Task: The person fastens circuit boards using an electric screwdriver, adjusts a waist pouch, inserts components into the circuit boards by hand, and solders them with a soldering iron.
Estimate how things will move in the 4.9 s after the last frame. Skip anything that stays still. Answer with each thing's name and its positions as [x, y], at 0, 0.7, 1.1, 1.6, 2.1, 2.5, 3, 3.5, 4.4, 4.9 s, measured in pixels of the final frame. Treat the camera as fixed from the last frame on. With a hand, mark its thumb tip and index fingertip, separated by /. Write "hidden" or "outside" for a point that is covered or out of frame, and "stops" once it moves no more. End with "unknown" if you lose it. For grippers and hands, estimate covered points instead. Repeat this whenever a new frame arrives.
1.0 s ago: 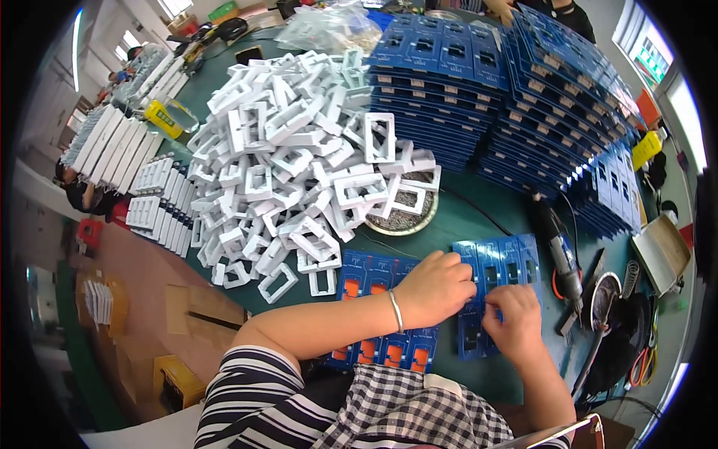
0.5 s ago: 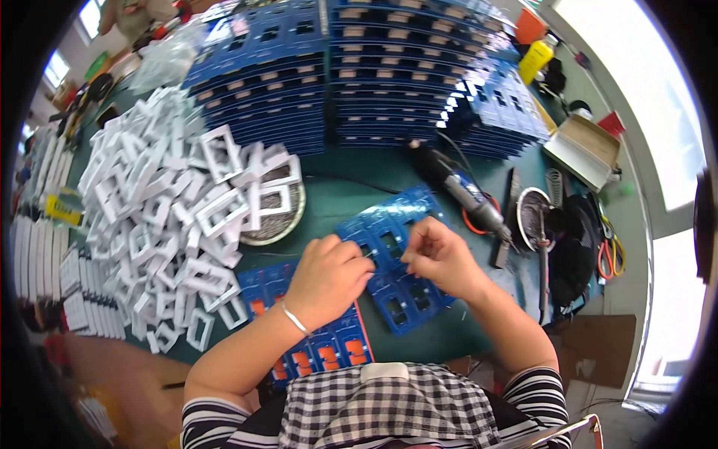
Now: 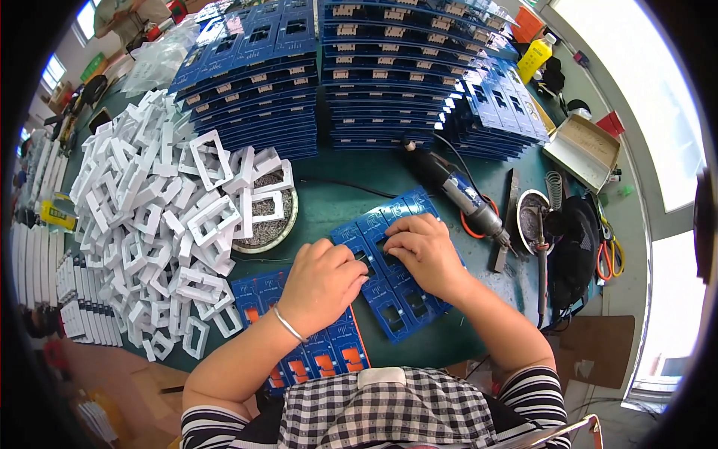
thin silver solder wire: hidden hidden hidden [359, 245] [366, 254] [408, 313] hidden hidden hidden hidden
left hand: [362, 280]/[362, 274] [360, 280]/[362, 272] [360, 284]/[363, 274] [353, 269]/[376, 249] [357, 279]/[379, 262] [410, 321]/[412, 307] [394, 228]/[392, 225] [397, 227]/[396, 225] stops
right hand: [395, 251]/[391, 246] [393, 257]/[386, 250] [412, 266]/[389, 246] [459, 314]/[459, 304] [453, 322]/[452, 321] [414, 321]/[419, 321] [466, 300]/[462, 291] [475, 313]/[474, 305] stops

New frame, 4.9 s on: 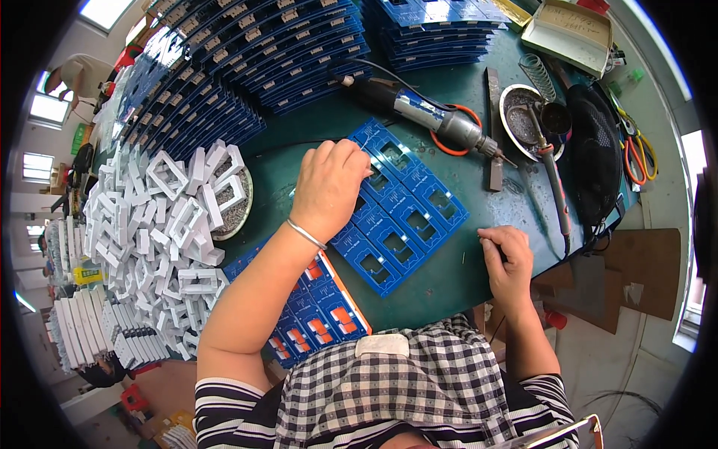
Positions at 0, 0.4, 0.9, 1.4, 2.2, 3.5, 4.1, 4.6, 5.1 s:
soldering iron with gray and red handle: [551, 169] [551, 169] [551, 169] [551, 169] [551, 169] [541, 234] [454, 216] [451, 214] [448, 213]
thin silver solder wire: hidden hidden [354, 130] [256, 160] [309, 202] [314, 215] [356, 189] stops
left hand: [365, 172]/[363, 168] [361, 189]/[366, 177] [350, 176]/[363, 156] [295, 192]/[292, 170] [287, 209]/[282, 190] [316, 217]/[312, 215] [347, 195]/[344, 192] [350, 196]/[347, 192] [353, 195]/[351, 191]
right hand: [485, 242]/[482, 234] [487, 246]/[486, 235] [482, 245]/[485, 241] [390, 181]/[389, 179] [392, 193]/[378, 180] [548, 257]/[572, 233] [455, 217]/[453, 208] [447, 218]/[446, 205] [444, 217]/[444, 203]

